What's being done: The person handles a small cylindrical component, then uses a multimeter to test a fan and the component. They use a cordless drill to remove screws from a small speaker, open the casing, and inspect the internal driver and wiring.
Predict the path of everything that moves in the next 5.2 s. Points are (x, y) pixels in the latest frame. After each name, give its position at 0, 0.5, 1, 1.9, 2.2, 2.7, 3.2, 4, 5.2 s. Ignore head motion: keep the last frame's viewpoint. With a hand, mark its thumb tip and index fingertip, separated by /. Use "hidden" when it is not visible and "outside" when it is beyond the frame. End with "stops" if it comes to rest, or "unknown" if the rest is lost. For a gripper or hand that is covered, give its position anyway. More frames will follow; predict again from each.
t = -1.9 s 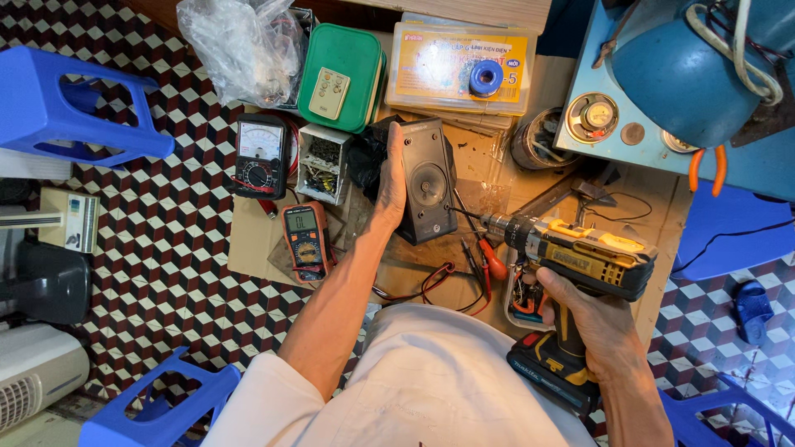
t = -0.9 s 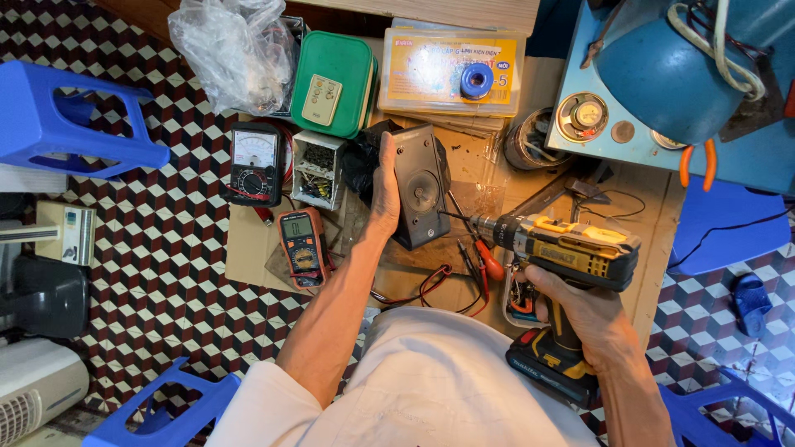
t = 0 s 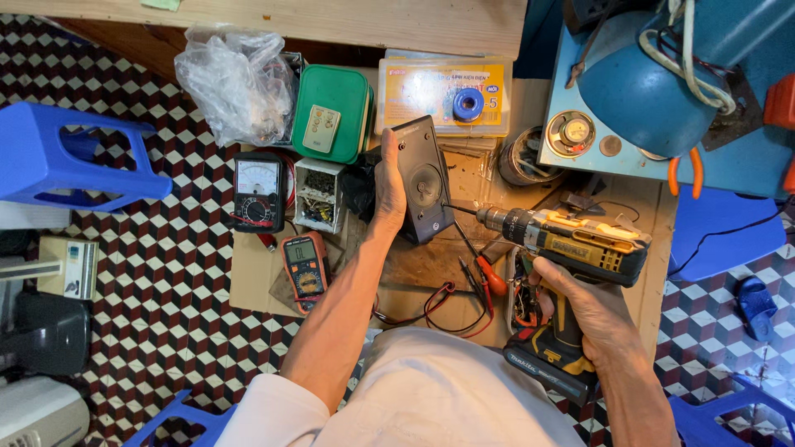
speaker front panel with round driver: (424, 181) (434, 169) stops
black speaker casing: (394, 189) (405, 180) (415, 181) (414, 184) (413, 183) (414, 185) stops
left hand: (384, 136)/(404, 135) (397, 123)/(411, 128) (407, 121)/(410, 120) (397, 127)/(399, 124) (392, 127)/(390, 123) (395, 126)/(398, 124) (406, 128)/(410, 126) stops
right hand: (538, 263)/(541, 254) (545, 261)/(545, 256) (560, 256)/(553, 258) (561, 259)/(550, 256) (561, 262)/(556, 247) (555, 265)/(550, 251) (543, 263)/(541, 251) (535, 262)/(537, 256) (549, 261)/(548, 255)

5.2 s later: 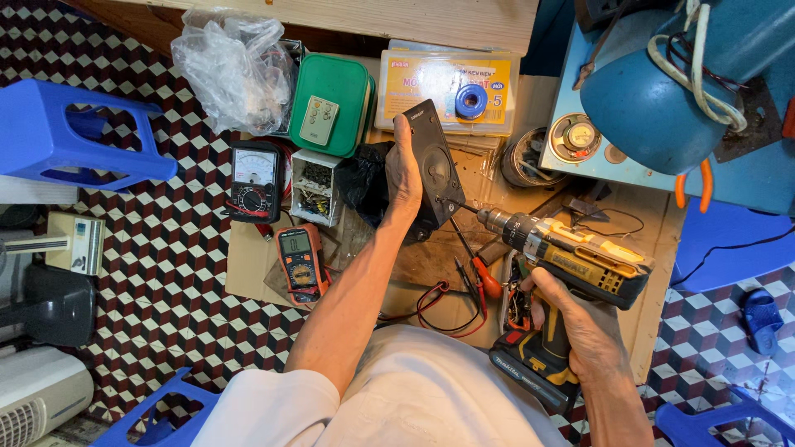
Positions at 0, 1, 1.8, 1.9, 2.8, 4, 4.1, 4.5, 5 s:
yellow and black cordless drill: (564, 286) (530, 270) (635, 334) (645, 338) (631, 293) stops
speaker front panel with round driver: (435, 165) (401, 194) (424, 217) (434, 224) (465, 234) (431, 232) (432, 232) (435, 231) (441, 217)
black speaker casing: (412, 186) (378, 205) (398, 220) (407, 226) (439, 238) (410, 244) (411, 243) (418, 246) (422, 231)
left hand: (397, 124)/(407, 121) (356, 154)/(373, 148) (399, 160)/(419, 161) (410, 163)/(431, 173) (444, 171)/(473, 195) (410, 174)/(446, 196) (410, 174)/(446, 199) (421, 181)/(438, 194) (417, 172)/(432, 191)
right hand: (538, 275)/(539, 268) (523, 256)/(516, 253) (646, 330)/(624, 316) (657, 329)/(634, 316) (597, 274)/(598, 266) (458, 192)/(464, 192) (451, 194)/(456, 185) (447, 193)/(446, 192) (466, 189)/(467, 187)

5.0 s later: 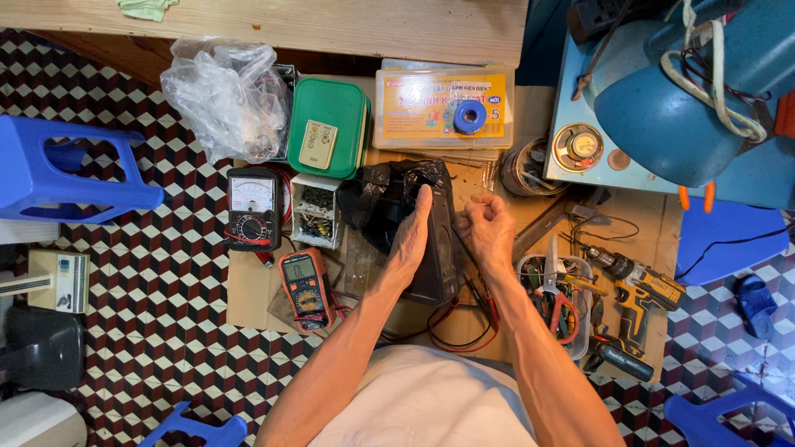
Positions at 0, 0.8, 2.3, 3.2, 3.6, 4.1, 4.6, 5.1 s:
speaker front panel with round driver: (450, 233) (450, 235) (520, 244) (528, 254) (518, 250) stops
black speaker casing: (431, 248) (431, 259) (436, 235) (425, 234) (416, 246) (420, 249) (477, 253) (514, 279)
left hand: (424, 191)/(435, 207) (446, 221)/(445, 213) (414, 228)/(415, 228) (402, 233)/(396, 241) (393, 246)/(386, 252) (399, 245)/(392, 254) (458, 240)/(446, 252) (491, 265)/(472, 279)
right hand: (470, 202)/(470, 201) (453, 236)/(455, 224) (554, 234)/(510, 217) (549, 251)/(527, 243) (469, 274)/(473, 259) (465, 280)/(468, 276) (572, 279)/(566, 280) (607, 321)/(612, 308)

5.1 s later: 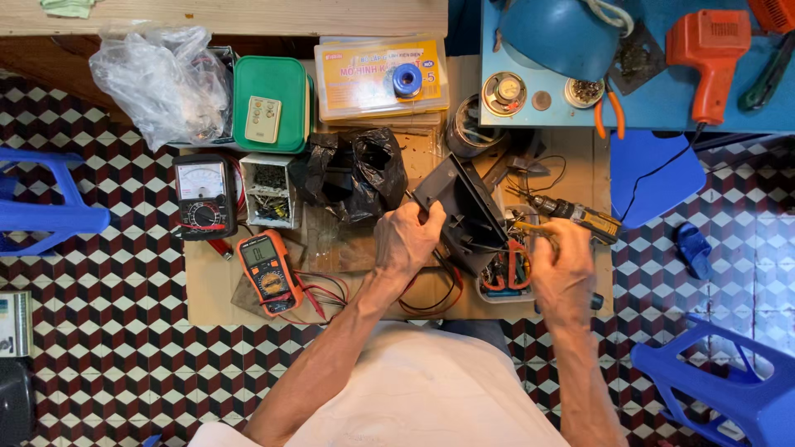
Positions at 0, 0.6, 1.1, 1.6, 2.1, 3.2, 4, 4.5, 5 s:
black speaker casing: (462, 215) (480, 246) (503, 235) (542, 188) (500, 207) (423, 155) (365, 155) (350, 177) (64, 239)
left hand: (440, 203)/(426, 223) (514, 196)/(493, 199) (470, 254)/(470, 233) (501, 215)/(503, 206) (461, 208)/(467, 208) (412, 203)/(448, 213) (366, 215)/(368, 242) (363, 222)/(358, 221) (89, 254)/(77, 257)
right hand: (546, 242)/(548, 229) (481, 264)/(482, 270) (518, 251)/(513, 238) (549, 218)/(554, 217) (550, 203)/(541, 199) (499, 233)/(494, 232) (510, 308)/(506, 283) (460, 213)/(452, 210) (554, 206)/(548, 207)

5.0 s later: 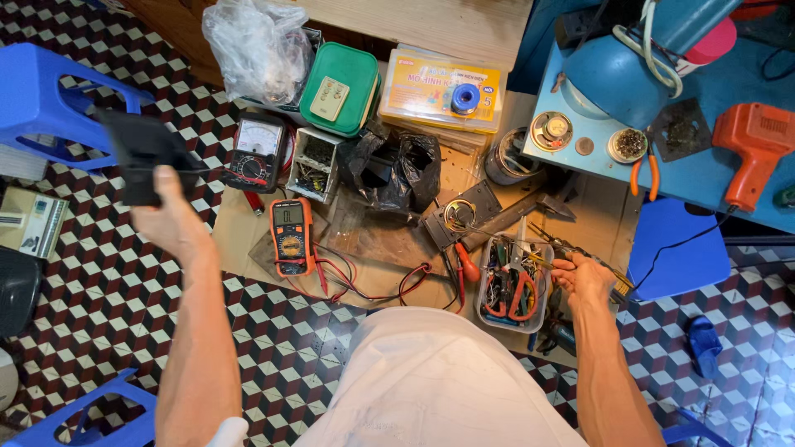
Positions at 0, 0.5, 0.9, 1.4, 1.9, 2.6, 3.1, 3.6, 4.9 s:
speaker front panel with round driver: (461, 215) (461, 215) (461, 215) (461, 215) (461, 215) (461, 215) (468, 206) (580, 210) (576, 210)
black speaker casing: (147, 155) (315, 177) (377, 207) stops
left hand: (165, 171)/(151, 172) (326, 224)/(292, 198) (333, 232)/(331, 195) (422, 250)/(420, 237) (440, 233)/(434, 214) (461, 237)/(447, 195) (455, 234)/(441, 198) (548, 251)/(531, 202) (558, 225)/(554, 230)
right hand: (575, 254)/(569, 255) (554, 268)/(548, 256) (393, 303)/(383, 275) (480, 323)/(486, 300) (487, 311)/(491, 299) (512, 284)/(512, 275) (512, 265)/(507, 258) (641, 208)/(580, 189) (632, 201)/(574, 178)

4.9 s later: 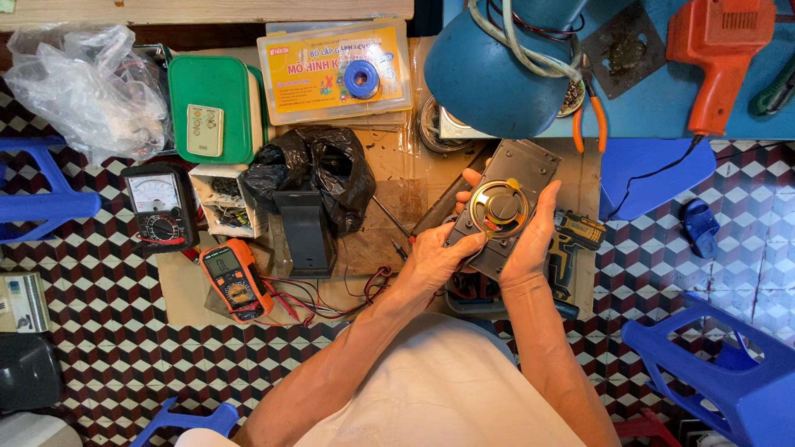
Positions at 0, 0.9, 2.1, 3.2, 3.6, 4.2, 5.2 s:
speaker front panel with round driver: (502, 207) (494, 210) (493, 218) stops
left hand: (482, 237)/(484, 234) (472, 238)/(479, 237) (463, 243)/(463, 246) (475, 246)/(463, 214) (476, 247)/(464, 217) (445, 223)/(441, 207) (449, 240)/(461, 230)
right hand: (564, 183)/(493, 163) (551, 187)/(479, 177) (543, 203)/(465, 193) (528, 207)/(460, 196) (533, 207)/(460, 196) (552, 194)/(467, 188) (548, 198)/(475, 186)

